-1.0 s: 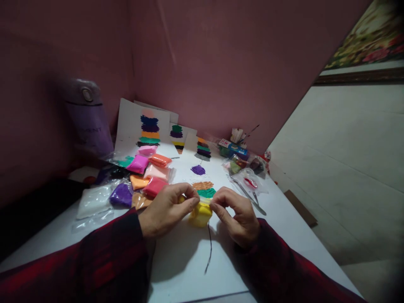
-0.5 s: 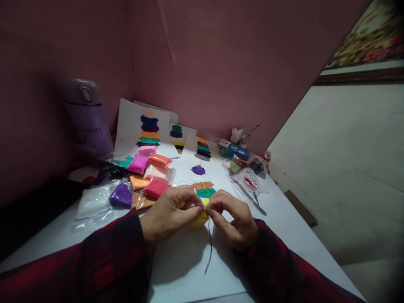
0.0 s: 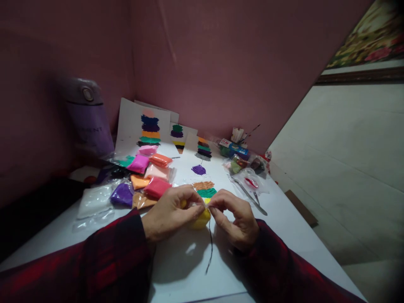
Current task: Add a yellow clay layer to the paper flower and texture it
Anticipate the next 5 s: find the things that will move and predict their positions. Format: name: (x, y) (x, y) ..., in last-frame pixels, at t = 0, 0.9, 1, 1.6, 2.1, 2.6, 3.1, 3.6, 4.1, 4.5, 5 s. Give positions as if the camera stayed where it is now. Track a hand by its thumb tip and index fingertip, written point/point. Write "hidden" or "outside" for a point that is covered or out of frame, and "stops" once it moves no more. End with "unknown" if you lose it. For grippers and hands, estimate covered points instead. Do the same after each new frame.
bag of yellow clay: (202, 219) (205, 214) (205, 217) (205, 217) (205, 220) (202, 223) (200, 225) (194, 201) (117, 170) (113, 173) (113, 173)
small lump of yellow clay: (184, 204) (182, 200) (183, 201) hidden hidden (183, 202) (183, 203) (170, 181) (182, 179) (191, 177) (203, 176)
left hand: (203, 206)/(201, 211) (204, 203)/(200, 206) (204, 203)/(198, 209) (202, 198)/(198, 204) (204, 198)/(201, 204) (205, 204)/(202, 208) (204, 206)/(197, 212) (192, 182)/(186, 188) (120, 153)/(117, 157) (122, 120)/(113, 133) (215, 181)/(210, 173)
right hand: (213, 209)/(210, 213) (217, 204)/(216, 212) (215, 205)/(214, 212) (215, 203)/(215, 212) (216, 203)/(215, 213) (214, 207)/(215, 216) (213, 207)/(214, 216) (217, 200)/(213, 204) (215, 197)/(213, 206) (218, 195)/(215, 201) (236, 179)/(231, 184)

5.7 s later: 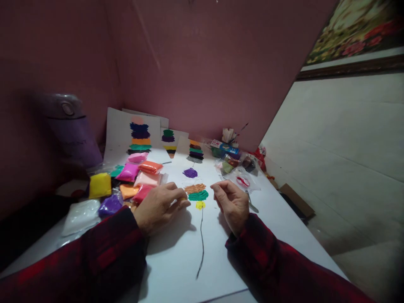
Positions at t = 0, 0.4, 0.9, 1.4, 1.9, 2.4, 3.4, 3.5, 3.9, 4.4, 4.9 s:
small lump of yellow clay: (179, 188) (175, 191) (195, 203) (197, 207) (196, 205) (197, 205) (199, 207) (197, 206) (199, 207) (195, 205) (192, 205)
left hand: (188, 200)/(186, 205) (184, 192)/(185, 191) (197, 198)/(201, 203) (199, 199)/(195, 214) (199, 200)/(194, 211) (198, 200)/(194, 210) (200, 206)/(198, 211) stops
right hand: (213, 185)/(213, 192) (213, 186)/(212, 192) (205, 196)/(203, 202) (196, 212)/(193, 206) (196, 212)/(193, 205) (196, 210)/(194, 204) (197, 209)/(192, 206) (198, 208)/(192, 206) (196, 209)/(193, 206) stops

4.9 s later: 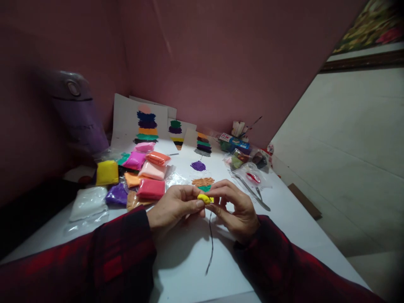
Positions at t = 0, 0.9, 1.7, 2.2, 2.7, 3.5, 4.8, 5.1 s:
right hand: (207, 205)/(205, 198) (209, 201)/(207, 198) (208, 201)/(204, 200) (209, 203)/(206, 203) (207, 207)/(205, 205) (206, 206)/(202, 206) (210, 202)/(206, 204) (208, 206)/(206, 203)

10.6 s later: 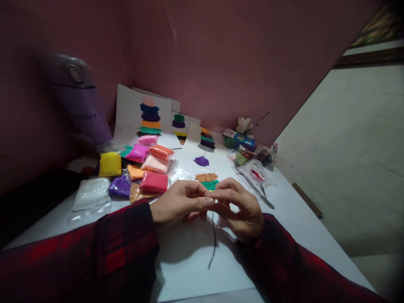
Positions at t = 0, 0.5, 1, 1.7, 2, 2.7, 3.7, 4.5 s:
left hand: (222, 200)/(209, 203) (223, 200)/(210, 206) (222, 200)/(209, 208) (223, 200)/(208, 203) (221, 202)/(208, 203) (222, 201)/(208, 204) (224, 202)/(206, 205) (213, 187)/(204, 199)

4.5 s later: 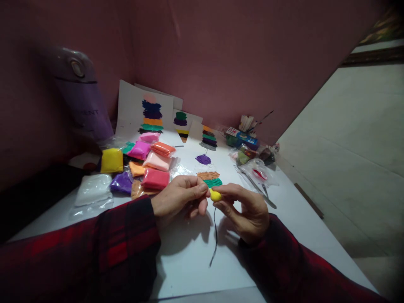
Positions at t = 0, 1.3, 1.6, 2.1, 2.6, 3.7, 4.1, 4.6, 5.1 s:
small lump of yellow clay: (215, 195) (216, 198) (213, 194) (213, 195) (210, 192) (208, 197) stops
left hand: (216, 185)/(206, 196) (222, 192)/(213, 203) (224, 197)/(207, 205) (224, 196)/(212, 203) (225, 199)/(211, 202) (225, 201)/(210, 200) (226, 205)/(208, 204) (225, 207)/(208, 204) (225, 203)/(210, 204)
right hand: (215, 201)/(212, 193) (216, 200)/(209, 196) (214, 204)/(209, 197) (214, 205)/(207, 198) (214, 206)/(206, 195) (214, 207)/(205, 197) stops

